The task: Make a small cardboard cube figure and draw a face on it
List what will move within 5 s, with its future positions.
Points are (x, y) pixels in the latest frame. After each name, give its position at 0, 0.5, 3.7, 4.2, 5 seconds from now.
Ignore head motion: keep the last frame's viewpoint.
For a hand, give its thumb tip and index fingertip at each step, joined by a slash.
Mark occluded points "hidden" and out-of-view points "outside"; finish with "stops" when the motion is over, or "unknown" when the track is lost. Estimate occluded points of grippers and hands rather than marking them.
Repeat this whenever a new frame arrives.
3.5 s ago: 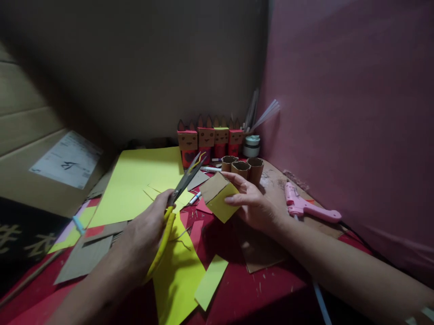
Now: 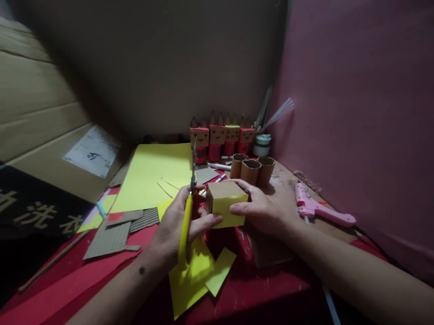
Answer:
scissors with red and yellow handles: (191, 194) (181, 190) (191, 205) (191, 201) (190, 191)
cardboard cube with yellow face: (227, 203) (220, 202) (233, 191) (232, 191) (227, 206)
left hand: (223, 215)/(206, 193) (217, 206)/(197, 186) (184, 213)/(200, 200) unknown
right hand: (228, 211)/(223, 186) (225, 216)/(221, 183) (233, 197)/(230, 172) (234, 197)/(231, 174) (219, 221)/(222, 176)

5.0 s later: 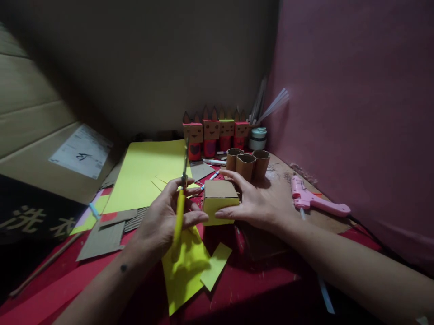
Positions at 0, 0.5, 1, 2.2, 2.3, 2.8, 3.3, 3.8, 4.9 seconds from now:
scissors with red and yellow handles: (182, 189) (185, 189) hidden (181, 192) (182, 191) (186, 192) (188, 195) (141, 200) (140, 201)
cardboard cube with yellow face: (220, 201) (217, 202) (218, 202) (216, 196) (217, 196) (219, 197) (220, 195) (230, 188) (228, 189)
small yellow paper rectangle: (216, 266) (216, 266) (216, 266) (216, 266) (216, 266) (216, 266) (216, 266) (216, 266) (225, 270)
right hand: (213, 217)/(216, 171) (216, 217)/(214, 181) (216, 217)/(214, 183) (213, 222)/(213, 171) (211, 225)/(213, 169) (210, 226)/(215, 172) (212, 217)/(216, 177) (231, 180)/(226, 169) (232, 175)/(224, 172)

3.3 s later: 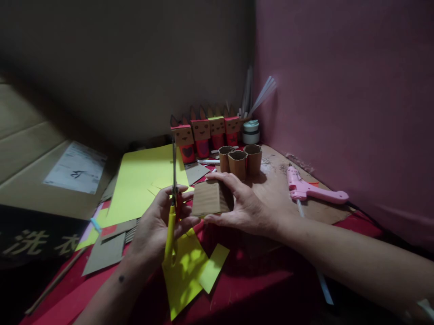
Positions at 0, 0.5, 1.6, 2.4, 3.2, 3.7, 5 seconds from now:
scissors with red and yellow handles: (173, 206) (137, 211) (133, 215) stops
cardboard cube with yellow face: (212, 199) (221, 190) (219, 192) (221, 193) (221, 190) (222, 195) (203, 193)
small yellow paper rectangle: (214, 268) (214, 268) (225, 271) hidden hidden hidden hidden
left hand: (204, 216)/(186, 191) (145, 219)/(139, 219) (218, 270)/(217, 278) (200, 234)/(200, 219) (202, 188)/(192, 181) (213, 177)/(204, 173) (202, 183)/(209, 180)
right hand: (203, 223)/(205, 181) (220, 182)/(217, 171) (220, 178)/(216, 174) (222, 171)/(216, 178) (224, 167)/(211, 176) (222, 171)/(209, 180) (212, 200)/(202, 180)

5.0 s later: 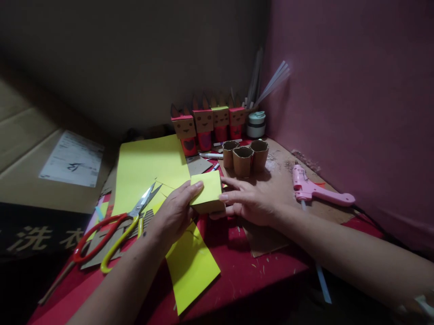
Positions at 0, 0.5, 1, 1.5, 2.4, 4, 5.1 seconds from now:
cardboard cube with yellow face: (207, 192) (206, 194) (211, 186) (210, 184) (204, 185) (183, 189) (206, 202)
left hand: (206, 182)/(212, 178) (196, 180)/(210, 178) (203, 185)/(213, 185) (206, 190)/(210, 179) (209, 207)/(204, 172) (175, 205)/(185, 168) (199, 203)/(202, 174)
right hand: (217, 202)/(205, 177) (209, 218)/(207, 180) (215, 196)/(212, 185) (214, 196)/(213, 179) (215, 199)/(217, 168) (224, 184)/(234, 193) (224, 203)/(205, 182)

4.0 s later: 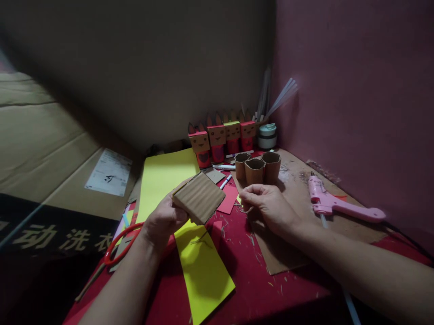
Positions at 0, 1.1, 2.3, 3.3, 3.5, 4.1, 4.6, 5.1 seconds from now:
cardboard cube with yellow face: (199, 199) (221, 213) (219, 213) (231, 209) (231, 210) (231, 210) (239, 196) (266, 197)
left hand: (192, 214)/(200, 179) (214, 213)/(216, 185) (214, 213)/(218, 195) (227, 208)/(233, 190) (227, 207)/(232, 193) (225, 207)/(228, 195) (221, 199)/(216, 181) (228, 207)/(224, 191)
right hand: (238, 195)/(247, 204) (238, 214)/(219, 192) (245, 178)/(247, 188) (231, 208)/(224, 188) (229, 207)/(224, 192) (232, 208)/(224, 189) (242, 196)/(240, 179) (275, 208)/(269, 185)

